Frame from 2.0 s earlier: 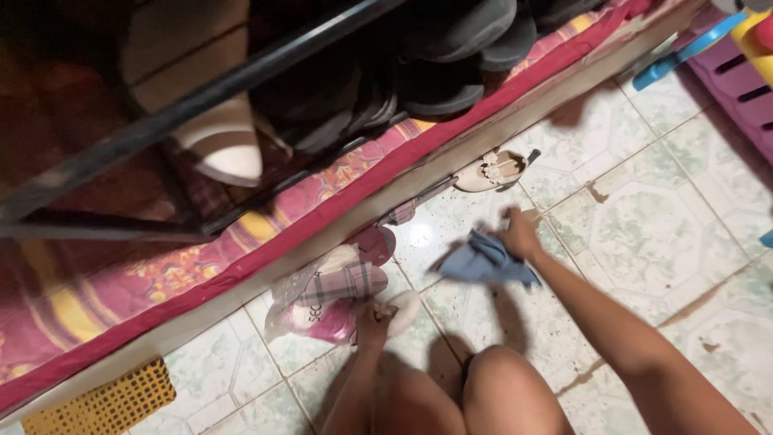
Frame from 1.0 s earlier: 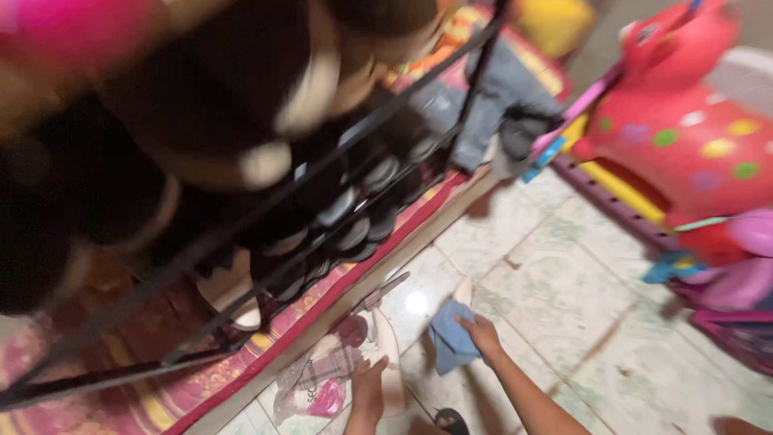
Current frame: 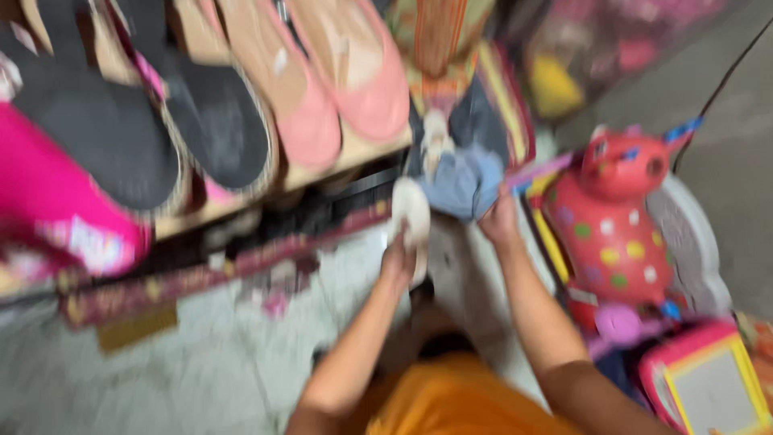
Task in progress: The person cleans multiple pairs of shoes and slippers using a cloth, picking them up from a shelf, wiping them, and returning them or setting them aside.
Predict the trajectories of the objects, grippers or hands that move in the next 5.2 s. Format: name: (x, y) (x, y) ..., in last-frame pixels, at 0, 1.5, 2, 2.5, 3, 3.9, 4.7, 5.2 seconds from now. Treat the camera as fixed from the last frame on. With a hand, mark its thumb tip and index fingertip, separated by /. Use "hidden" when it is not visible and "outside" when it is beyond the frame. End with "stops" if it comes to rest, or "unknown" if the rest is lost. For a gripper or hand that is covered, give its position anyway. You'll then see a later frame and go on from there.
blue cloth: (464, 181) (466, 208) (495, 240) (536, 198) (473, 176) (413, 58) (526, 190) (540, 178)
white flat shoe with flowers: (411, 224) (429, 205) (441, 271) (443, 270) (444, 281) outside (365, 31) (365, 31)
white flat shoe with flowers: (435, 137) (435, 137) (435, 137) (435, 137) (435, 137) (435, 137) (438, 146) (450, 152)
left hand: (404, 224)/(412, 220) (372, 194)/(423, 185) (433, 235)/(458, 227) (413, 254)/(444, 259) (457, 268)/(427, 222) (378, 48)/outside (446, 182)/(425, 173) (459, 179)/(451, 183)
right hand: (483, 189)/(474, 187) (463, 261)/(469, 240) (490, 229)/(465, 215) (556, 186)/(549, 165) (486, 176)/(494, 137) (405, 22)/outside (519, 179)/(511, 168) (514, 169)/(508, 163)

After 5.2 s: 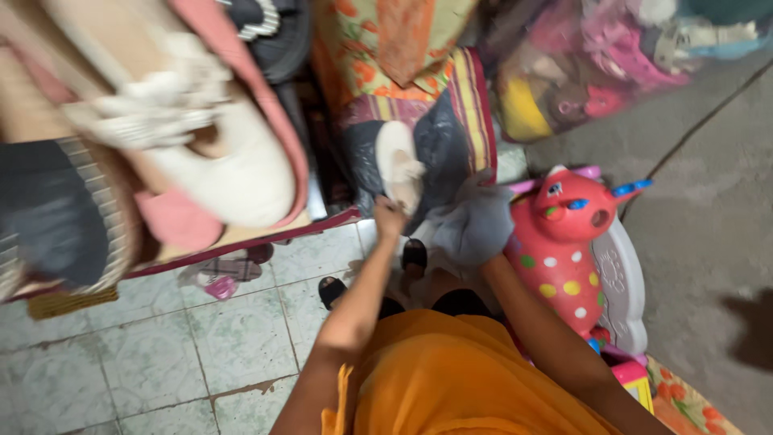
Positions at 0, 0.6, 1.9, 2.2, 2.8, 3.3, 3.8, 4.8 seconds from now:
blue cloth: (473, 225) (422, 232) (273, 234) (307, 224) (355, 253) (314, 281) (351, 288) (299, 108)
white flat shoe with flowers: (400, 167) (385, 207) (323, 283) (325, 294) (276, 225) (257, 212) (318, 264) (117, 94)
left hand: (404, 197)/(396, 200) (372, 227)/(386, 206) (277, 247)/(309, 240) (270, 288)/(315, 259) (63, 346)/(195, 260) (194, 269)/(247, 230) (269, 283)/(312, 269) (125, 174)/outside
right hand: (449, 211)/(447, 200) (399, 226)/(402, 212) (272, 297)/(282, 252) (301, 244)/(346, 203) (350, 231)/(366, 209) (302, 315)/(299, 283) (291, 299)/(307, 279) (267, 72)/outside

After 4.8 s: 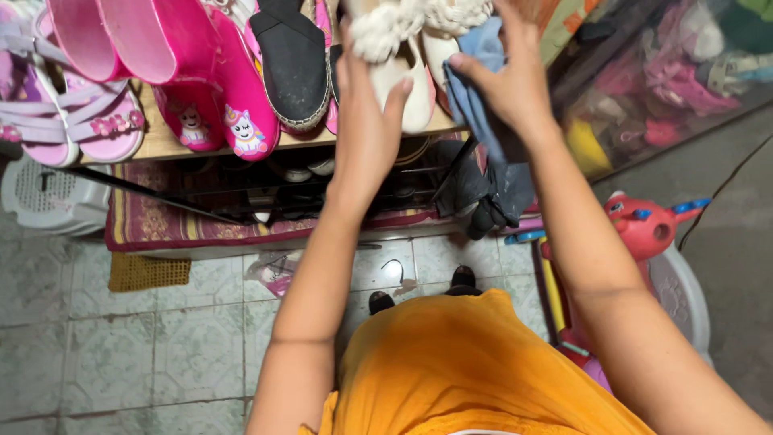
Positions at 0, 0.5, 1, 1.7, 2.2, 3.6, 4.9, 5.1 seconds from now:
blue cloth: (479, 79) (472, 105) (515, 149) (308, 280) (359, 280) (389, 279) (389, 313) (419, 321)
white flat shoe with flowers: (393, 54) (416, 73) (393, 113) stops
pink plaid slipper: (280, 267) (280, 267) (280, 267) (280, 267) (280, 267) (351, 267) (377, 268) (398, 272)
pink plaid slipper: hidden hidden hidden (283, 236) (283, 236) (332, 276) (349, 303) (388, 307)
plastic bag with pink slippers: (273, 275) (273, 275) (273, 275) (273, 275) (273, 275) (270, 292) (312, 291) (355, 287)
maroon slipper: (314, 256) (314, 256) (314, 256) (314, 256) (314, 256) (322, 269) (312, 282) (365, 279)
left hand: (406, 86)/(359, 33) (408, 45)/(383, 32) unknown
right hand: (471, 53)/(506, 10) (471, 61)/(481, 52) (477, 143)/(468, 140) (297, 285)/(293, 276) (353, 267)/(350, 267) (376, 269)/(373, 267) (388, 288)/(386, 283) (420, 291)/(414, 285)

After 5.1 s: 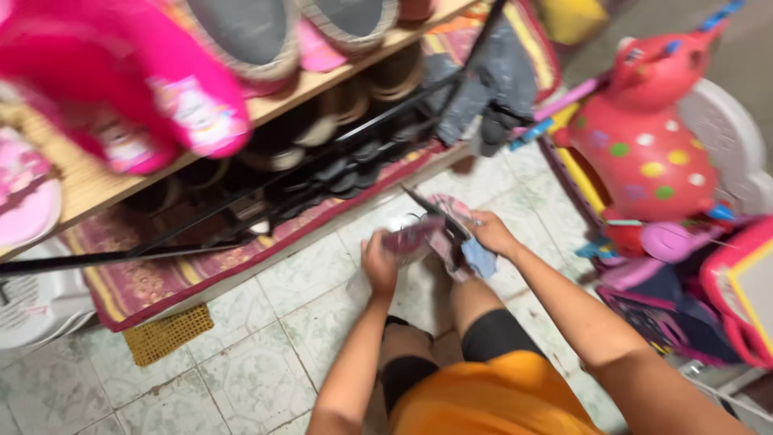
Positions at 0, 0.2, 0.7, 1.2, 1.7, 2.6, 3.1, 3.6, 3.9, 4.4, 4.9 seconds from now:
blue cloth: (478, 256) (529, 230) (525, 142) (522, 135) (525, 216) (483, 227) (523, 215) (527, 105) (517, 97) (512, 158) (423, 170)
pink plaid slipper: (447, 213) (546, 175) (560, 50) (519, 36) (519, 36) (465, 72) (492, 39) (530, 100) (532, 52) (528, 122) (436, 252)
pink plaid slipper: (449, 254) hidden hidden hidden (536, 165) (501, 216) (506, 199) (452, 84) stops
plastic bag with pink slippers: (411, 248) (490, 221) (493, 130) (421, 105) stops
maroon slipper: (411, 236) (499, 144) (495, 33) (442, 49) stops
left hand: (385, 249)/(385, 231) (464, 182)/(452, 165) (484, 76)/(462, 78) (486, 121)/(467, 121) (486, 128)/(481, 116) (445, 110)/(424, 83) (446, 109)/(440, 85) (489, 154)/(475, 136) (501, 151)/(490, 130) (474, 156)/(476, 137) (420, 244)/(408, 215)
right hand: (467, 226)/(458, 222) (521, 198)/(514, 197) (522, 110)/(516, 107) (533, 119)/(530, 110) (521, 202)/(523, 195) (491, 215)/(491, 213) (519, 192)/(517, 192) (524, 82)/(522, 65) (492, 143)/(483, 118) (498, 200)/(480, 174) (412, 199)/(391, 178)

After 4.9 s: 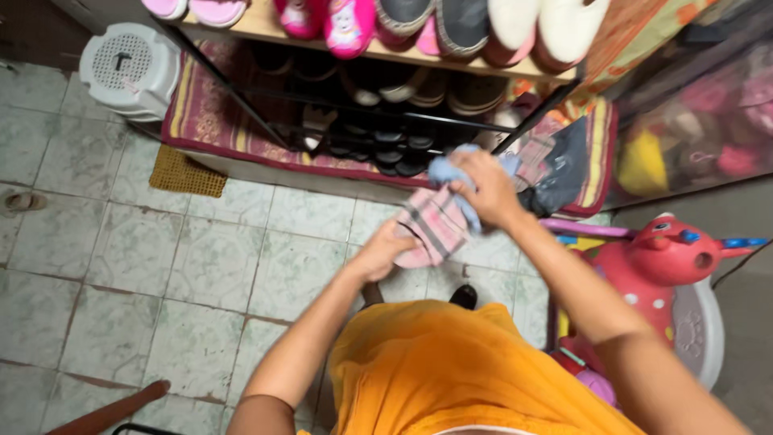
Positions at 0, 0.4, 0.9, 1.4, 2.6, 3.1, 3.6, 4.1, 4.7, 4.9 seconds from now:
blue cloth: (465, 179) (370, 203) (426, 128) (330, 215) (528, 197) (522, 235) (493, 241) (483, 274) (363, 144) (347, 169)
pink plaid slipper: (435, 224) (295, 203) (290, 149) (310, 179) (476, 107) hidden hidden hidden hidden hidden
pink plaid slipper: (531, 157) (531, 157) (531, 157) (531, 157) (531, 157) (531, 157) (513, 186) (495, 192) (360, 192) (351, 181)
left hand: (419, 241)/(427, 215) (312, 226)/(333, 196) (282, 172)/(289, 159) (319, 230)/(321, 216) (444, 132)/(437, 124) (440, 157)/(415, 148) (462, 220)/(459, 221) (460, 205)/(484, 212) (336, 181)/(366, 179) (322, 183)/(353, 186)
right hand: (441, 194)/(437, 169) (363, 204)/(357, 168) (440, 100)/(423, 124) (326, 218)/(337, 192) (572, 190)/(551, 192) (525, 206)/(517, 208) (503, 220)/(492, 222) (477, 255)/(473, 259) (371, 173)/(374, 156) (358, 182)/(361, 166)

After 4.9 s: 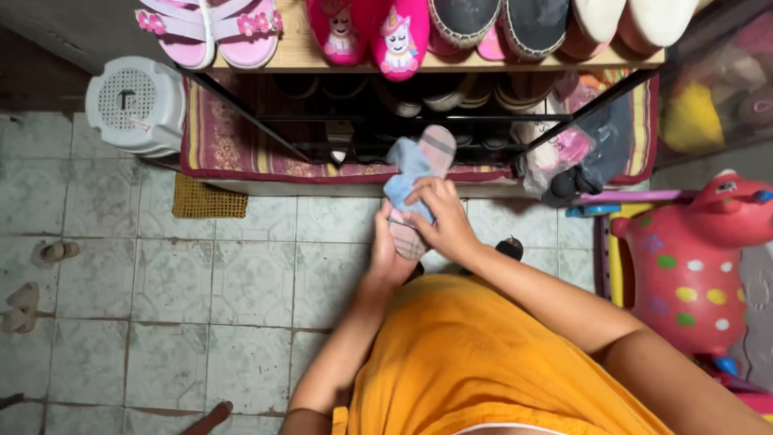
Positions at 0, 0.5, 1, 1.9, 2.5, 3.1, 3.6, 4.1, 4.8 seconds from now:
blue cloth: (409, 179) (420, 154) (444, 166) (531, 134) (539, 206) (600, 285) (680, 154) (623, 155) (423, 229)
pink plaid slipper: (420, 193) (398, 206) (419, 222) (513, 104) hidden hidden hidden hidden hidden
plastic bag with pink slippers: (556, 143) (556, 143) (556, 143) (556, 143) (556, 143) (564, 148) (664, 143) (590, 203) (399, 182)
left hand: (384, 198)/(419, 197) (376, 203)/(403, 189) (389, 218)/(421, 211) (495, 110)/(495, 112) (475, 172)/(475, 175) (538, 183)/(521, 188) (658, 158)/(660, 163) (536, 209)/(525, 186) (394, 210)/(413, 198)
right hand: (423, 190)/(426, 174) (405, 195)/(407, 171) (450, 190)/(451, 166) (535, 100)/(533, 99) (562, 193)/(551, 190) (626, 275)/(610, 272) (662, 175)/(675, 155) (609, 147)/(606, 143) (427, 251)/(415, 224)

